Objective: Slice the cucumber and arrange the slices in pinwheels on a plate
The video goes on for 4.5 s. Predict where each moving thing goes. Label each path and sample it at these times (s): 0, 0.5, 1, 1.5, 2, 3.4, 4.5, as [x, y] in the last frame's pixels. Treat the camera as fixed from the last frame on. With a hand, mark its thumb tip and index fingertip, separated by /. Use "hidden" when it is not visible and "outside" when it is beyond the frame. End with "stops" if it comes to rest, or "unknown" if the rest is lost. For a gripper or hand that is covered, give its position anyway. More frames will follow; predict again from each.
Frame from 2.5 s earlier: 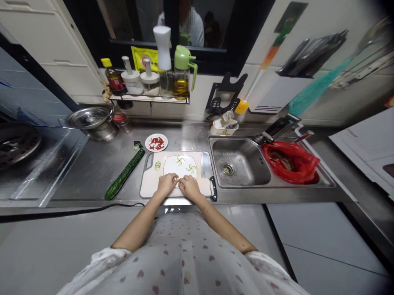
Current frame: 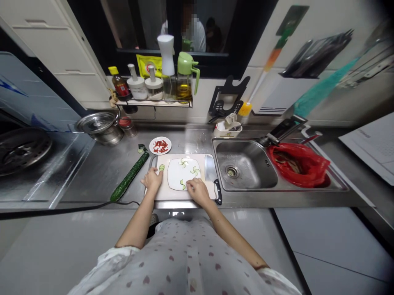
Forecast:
thin cucumber slices: [161, 167] [162, 168] [169, 171] [179, 173] [180, 172] [182, 172] [183, 182]
left hand: [162, 171]/[157, 170] [161, 172]/[161, 171] [169, 170]/[167, 169] [179, 172]/[177, 171] [178, 170]/[179, 168] [181, 173]/[179, 168] [179, 184]/[181, 185]
right hand: [188, 184]/[186, 185] [190, 184]/[188, 185] [188, 175]/[185, 174] [181, 171]/[180, 172] [182, 171]/[181, 172] [183, 174]/[183, 174] [185, 181]/[183, 182]

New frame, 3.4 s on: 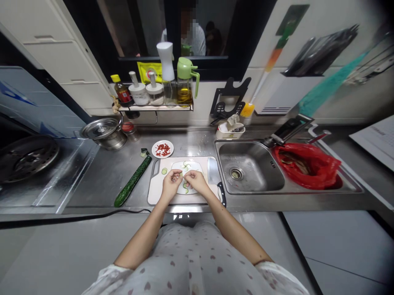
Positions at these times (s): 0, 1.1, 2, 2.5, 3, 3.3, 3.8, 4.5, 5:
thin cucumber slices: [183, 176] [185, 186] stops
left hand: [183, 176]/[181, 172] [182, 188]/[183, 188] [184, 186]/[184, 187] [184, 186]/[183, 186] [183, 187]/[183, 187] [183, 187]/[183, 186] [183, 187]/[184, 186] [172, 177]/[172, 177] [163, 172]/[160, 171]
right hand: [185, 177]/[185, 177] [187, 185]/[186, 186] [188, 185]/[187, 185] [189, 184]/[188, 185] [189, 184]/[188, 185] [189, 184]/[187, 185] [188, 184]/[187, 185] [192, 184]/[190, 185] [193, 184]/[191, 185]

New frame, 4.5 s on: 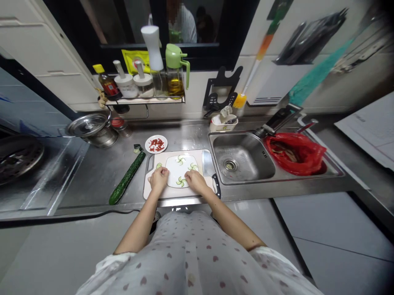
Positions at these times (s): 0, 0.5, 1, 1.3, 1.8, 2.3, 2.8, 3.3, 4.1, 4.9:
thin cucumber slices: [159, 166] [159, 166] [159, 166] [161, 166] [173, 169] [176, 166] [174, 166] [174, 165] [172, 165] [171, 169]
left hand: [167, 171]/[167, 171] [158, 167]/[155, 166] [159, 168]/[156, 167] [163, 166]/[160, 166] [174, 169]/[170, 164] [169, 160]/[172, 165] [174, 161]/[176, 167] [175, 167]/[174, 165] [174, 167]/[171, 164] [168, 169]/[171, 166]
right hand: [187, 177]/[185, 178] [188, 177]/[186, 178] [189, 177]/[187, 179] [187, 176]/[185, 177] [177, 168]/[173, 166] [179, 164]/[177, 166] [179, 167]/[174, 166] [177, 167]/[174, 167] [176, 167]/[175, 169] [174, 169]/[173, 171]

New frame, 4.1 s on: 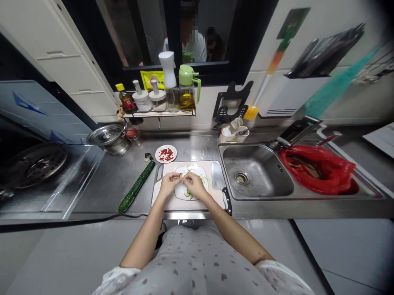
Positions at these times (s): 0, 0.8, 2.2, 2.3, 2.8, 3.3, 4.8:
left hand: [182, 179]/[180, 175] [176, 180]/[179, 177] [177, 179]/[179, 176] [177, 179]/[178, 176] [177, 179]/[178, 176] [177, 178]/[178, 176] [167, 176]/[166, 174]

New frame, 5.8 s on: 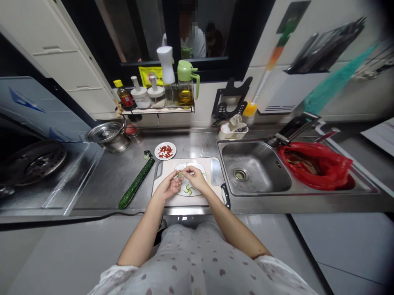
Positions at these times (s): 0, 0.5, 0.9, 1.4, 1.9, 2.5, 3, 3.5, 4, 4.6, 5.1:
left hand: [177, 169]/[182, 172] [180, 174]/[179, 167] [179, 171]/[178, 167] [175, 173]/[174, 172] [175, 176]/[174, 175] [174, 176]/[175, 176] [173, 176]/[174, 175] [176, 176]/[176, 176] stops

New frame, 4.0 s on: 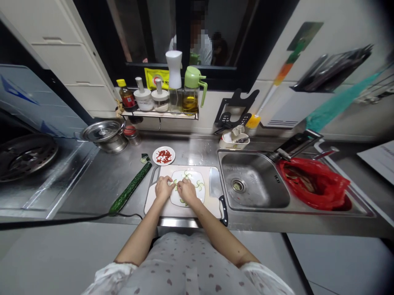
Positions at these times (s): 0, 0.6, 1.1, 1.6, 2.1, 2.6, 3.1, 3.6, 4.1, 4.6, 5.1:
left hand: [174, 183]/[171, 181] [174, 183]/[171, 181] [174, 183]/[171, 181] [174, 183]/[171, 181] [174, 183]/[174, 183] [165, 175]/[165, 174] [158, 166]/[157, 164] [163, 161]/[164, 160] [162, 159]/[164, 157] [165, 158]/[166, 159] [166, 159]/[166, 160]
right hand: [179, 185]/[178, 186] [180, 185]/[179, 184] [181, 185]/[180, 185] [181, 185]/[181, 185] [197, 184]/[194, 184] [206, 191]/[202, 190] [204, 194]/[201, 194] [202, 193]/[200, 193] [203, 189]/[199, 189] [204, 189]/[200, 189] [200, 188]/[197, 189]

